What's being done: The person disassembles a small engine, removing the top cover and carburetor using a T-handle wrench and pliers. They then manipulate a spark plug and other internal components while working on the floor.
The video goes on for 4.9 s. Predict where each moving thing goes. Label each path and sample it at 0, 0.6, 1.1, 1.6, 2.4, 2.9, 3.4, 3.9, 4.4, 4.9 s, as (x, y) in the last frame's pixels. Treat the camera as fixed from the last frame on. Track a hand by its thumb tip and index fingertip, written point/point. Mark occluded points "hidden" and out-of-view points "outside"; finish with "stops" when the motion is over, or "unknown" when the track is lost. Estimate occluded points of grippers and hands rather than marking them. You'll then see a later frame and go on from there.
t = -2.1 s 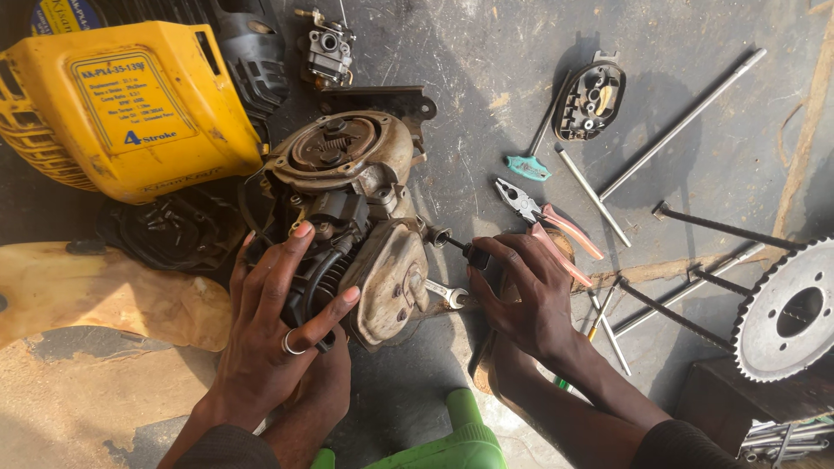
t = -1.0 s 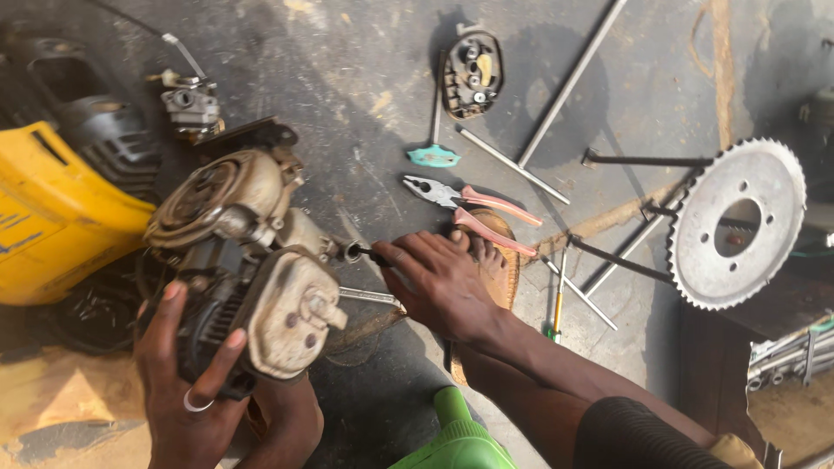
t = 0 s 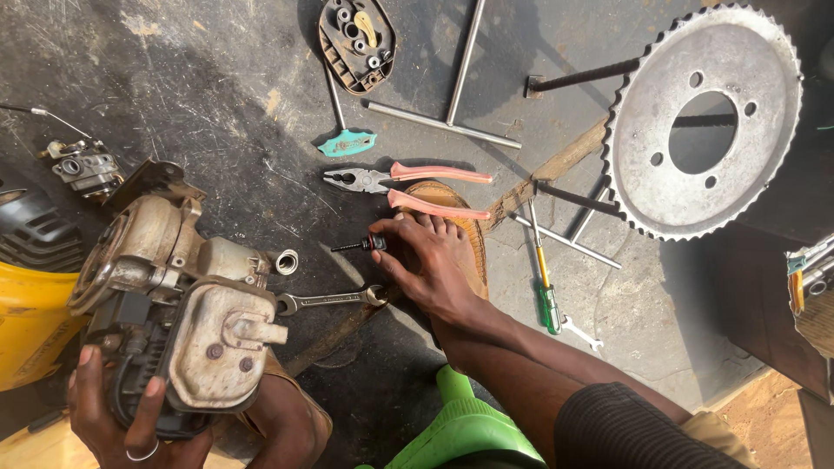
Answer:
small metal engine: (176, 302) (188, 287) (198, 270) (198, 262) (194, 271) (198, 267) (202, 267) (201, 268) (200, 270) (201, 278)
black oil dipstick cap: (367, 244) (370, 231) (371, 231) (371, 233) (373, 231) (373, 232) (373, 234) (372, 235) (369, 237) (347, 229)
left hand: (226, 405)/(159, 380) (226, 379)/(176, 355) (241, 374)/(224, 332) (244, 373)/(237, 324) (236, 372)/(217, 344) (240, 380)/(235, 339) (248, 376)/(243, 334) (249, 382)/(246, 335) (249, 378)/(245, 337) (252, 389)/(244, 346)
right hand: (373, 257)/(376, 228) (378, 249)/(380, 219) (378, 248)/(381, 220) (377, 249)/(380, 220) (378, 247)/(381, 218) (380, 249)/(382, 220) (379, 251)/(382, 222) (378, 253)/(380, 223) (374, 254)/(376, 224) (356, 246)/(352, 219)

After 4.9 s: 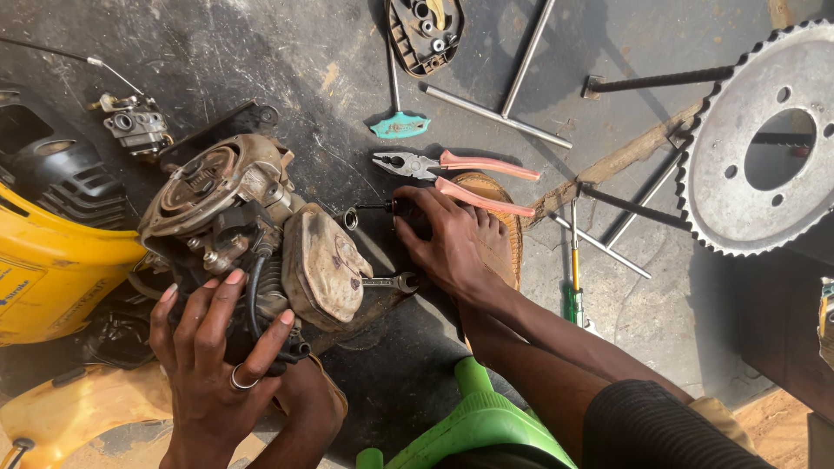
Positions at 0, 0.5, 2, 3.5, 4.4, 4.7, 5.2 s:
left hand: (289, 356)/(291, 314) (289, 355)/(287, 315) (296, 346)/(307, 312) stops

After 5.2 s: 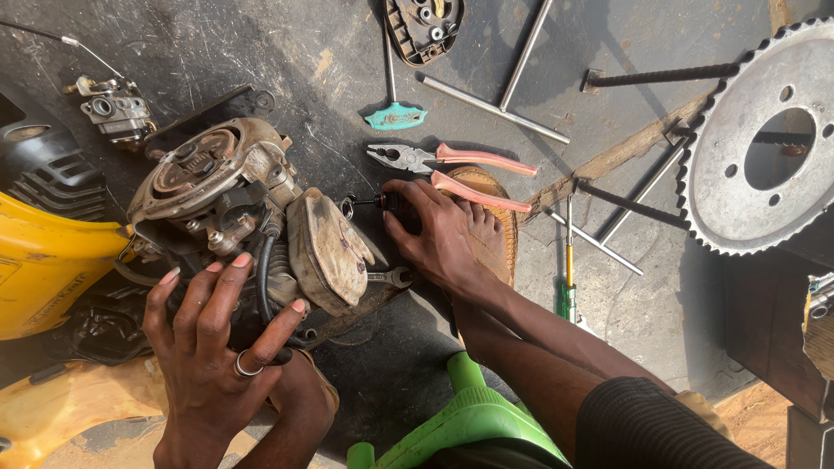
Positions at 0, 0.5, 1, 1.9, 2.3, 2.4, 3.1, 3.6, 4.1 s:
left hand: (289, 338)/(299, 306) (289, 337)/(299, 305) (287, 332)/(303, 301) (294, 333)/(296, 303) (301, 349)/(283, 317) (306, 347)/(283, 314) (318, 337)/(292, 305) (320, 332)/(293, 300) (316, 332)/(281, 306)

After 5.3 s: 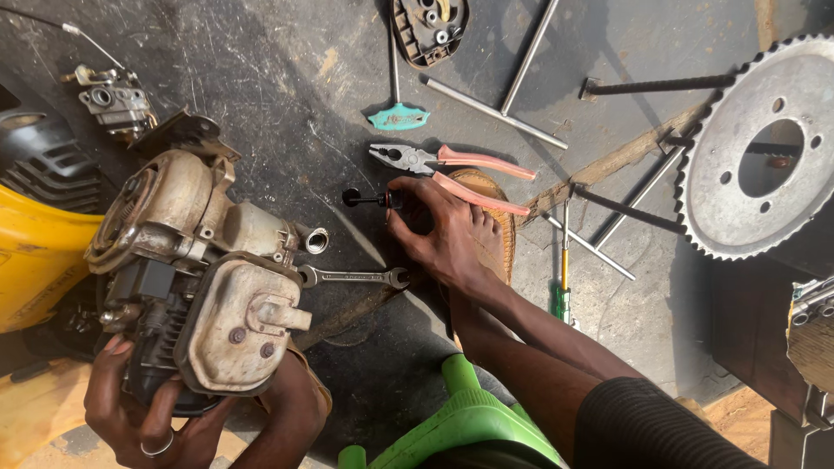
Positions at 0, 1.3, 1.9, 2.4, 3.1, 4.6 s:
small metal engine: (198, 267) (182, 269) (179, 274) (168, 287) (166, 297) (134, 337)
left hand: (249, 376)/(184, 377) (218, 357)/(146, 379) (232, 361)/(142, 386) (228, 364)/(98, 395) (239, 365)/(100, 364) (220, 396)/(55, 391)
right hand: (390, 216)/(393, 185) (397, 207)/(400, 177) (401, 206)/(404, 178) (400, 206)/(404, 181) (401, 208)/(403, 183) (410, 218)/(412, 195)

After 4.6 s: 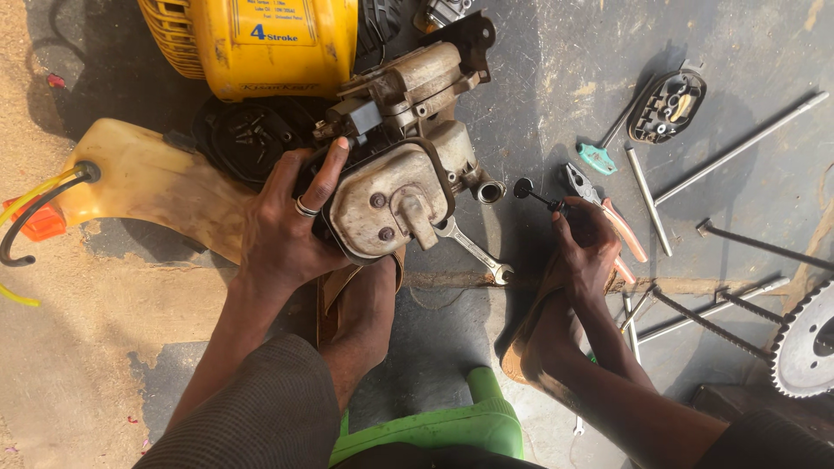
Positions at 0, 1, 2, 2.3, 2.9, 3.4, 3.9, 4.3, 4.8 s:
small metal engine: (407, 146) (418, 145) (465, 119) (464, 115) (488, 111) (493, 111) (515, 116) (521, 114) (531, 115)
black oil dipstick cap: (553, 205) (561, 203) (561, 187) (567, 186) (563, 183) (557, 186) (557, 191) (561, 186) (562, 185)
left hand: (390, 242)/(343, 140) (399, 247)/(368, 153) (439, 218)/(458, 138) (423, 214)/(452, 137) (451, 208)/(481, 137) (449, 205)/(491, 136) (481, 202)/(518, 142) (498, 215)/(528, 148) (512, 218)/(542, 152)
right hand: (557, 217)/(566, 203) (563, 215)/(574, 199) (558, 202)/(572, 185) (562, 198)/(577, 179) (558, 196)/(573, 177) (550, 205)/(569, 179) (557, 208)/(565, 184) (562, 203)/(569, 180) (563, 204)/(569, 179)

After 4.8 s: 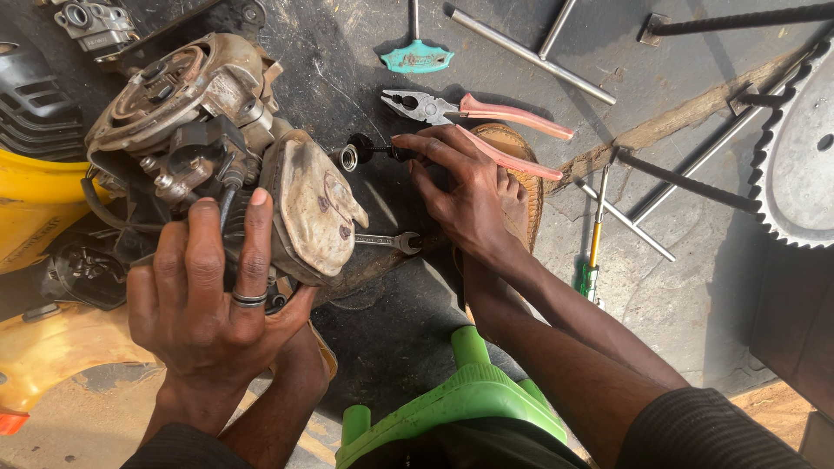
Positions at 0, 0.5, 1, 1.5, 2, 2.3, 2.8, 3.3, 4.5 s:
small metal engine: (219, 156) (219, 156) (218, 157) (218, 158) (223, 168) (220, 168) (215, 173) (211, 178) (213, 180)
black oil dipstick cap: (395, 151) (395, 152) (396, 152) (392, 158) (355, 161) (356, 160) (357, 163) stops
left hand: (314, 264)/(260, 194) (316, 262)/(262, 194) (316, 264)/(264, 196) (320, 270)/(265, 198) (325, 271)/(270, 206) (322, 273)/(268, 210) (315, 281)/(255, 221) (316, 279)/(253, 221) (321, 284)/(263, 226)
right hand: (414, 168)/(396, 139) (414, 167)/(399, 138) (414, 167)/(399, 137) (410, 174)/(393, 148) (385, 170)/(356, 156) (372, 162)/(362, 151) (373, 174)/(373, 162) (376, 182)/(373, 161) (386, 175)/(377, 157)

